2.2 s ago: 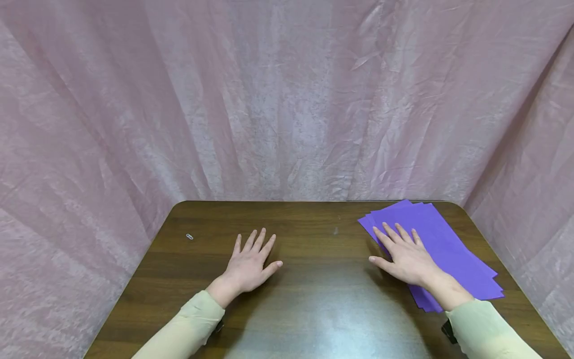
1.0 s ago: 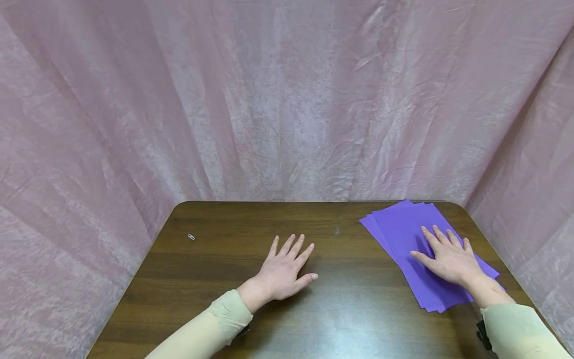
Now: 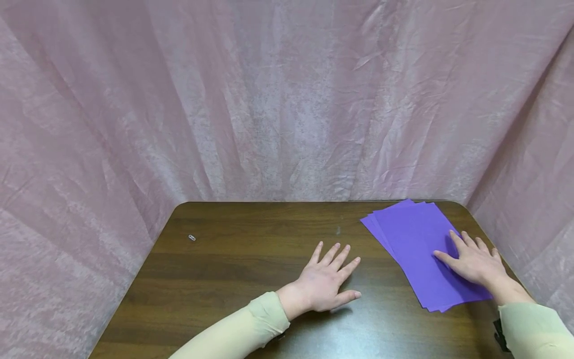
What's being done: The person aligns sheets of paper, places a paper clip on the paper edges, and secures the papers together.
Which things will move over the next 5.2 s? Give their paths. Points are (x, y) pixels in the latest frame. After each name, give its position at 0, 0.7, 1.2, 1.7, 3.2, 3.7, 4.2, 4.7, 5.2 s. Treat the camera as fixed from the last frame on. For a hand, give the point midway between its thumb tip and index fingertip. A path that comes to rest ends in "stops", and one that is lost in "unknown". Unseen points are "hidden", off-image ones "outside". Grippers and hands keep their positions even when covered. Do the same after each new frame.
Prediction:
stack of purple paper sheets: (430, 250) (430, 250) (430, 251) (427, 252) (399, 255) (392, 256) (378, 256) (362, 259) (349, 259)
right hand: (440, 239) (440, 243) (439, 246) (435, 247) (409, 251) (402, 252) (393, 255) (384, 265) (370, 268)

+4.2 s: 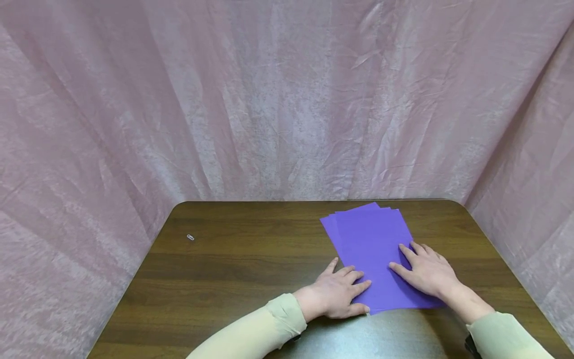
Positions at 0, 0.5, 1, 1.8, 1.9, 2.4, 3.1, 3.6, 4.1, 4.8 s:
stack of purple paper sheets: (377, 255) (361, 258) (348, 258) (329, 259) (327, 259) (322, 261) (323, 266) stops
left hand: (368, 294) (343, 290) (328, 280) (306, 279) unknown
right hand: (391, 254) (383, 264) (369, 267) (349, 268) (347, 268) (340, 271) (342, 275) (344, 277) (355, 253) (379, 249)

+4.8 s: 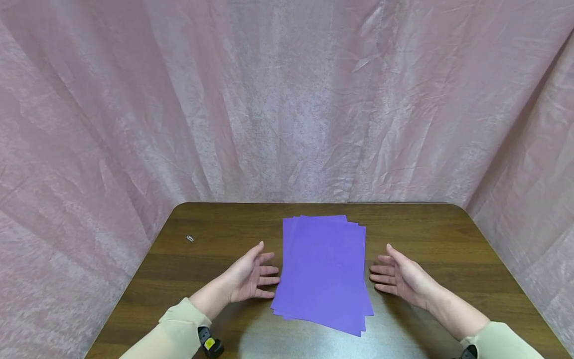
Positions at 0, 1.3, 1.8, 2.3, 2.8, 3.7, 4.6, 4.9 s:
right hand: (379, 252) (373, 260) (374, 257) (373, 260) (367, 261) (359, 257) (347, 270) (349, 268)

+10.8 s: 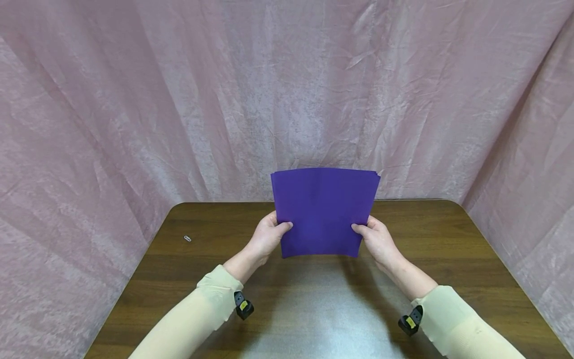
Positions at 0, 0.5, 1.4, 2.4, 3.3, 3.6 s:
right hand: (347, 221) (347, 223) (347, 224) (355, 183) (359, 169) (352, 164)

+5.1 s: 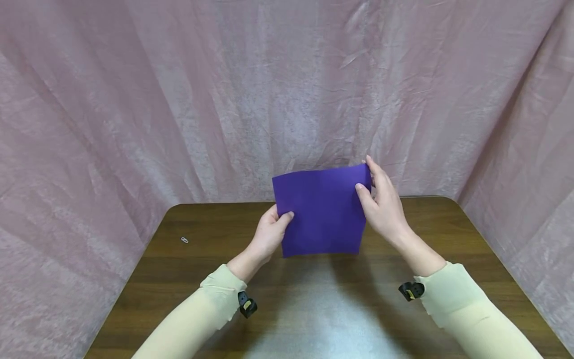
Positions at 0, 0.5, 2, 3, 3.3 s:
stack of purple paper sheets: (323, 213) (322, 213) (320, 218) (317, 242) (317, 242)
left hand: (293, 210) (293, 211) (295, 222) (293, 242) (292, 242)
right hand: (360, 169) (354, 201) (345, 221) (334, 243) (334, 244)

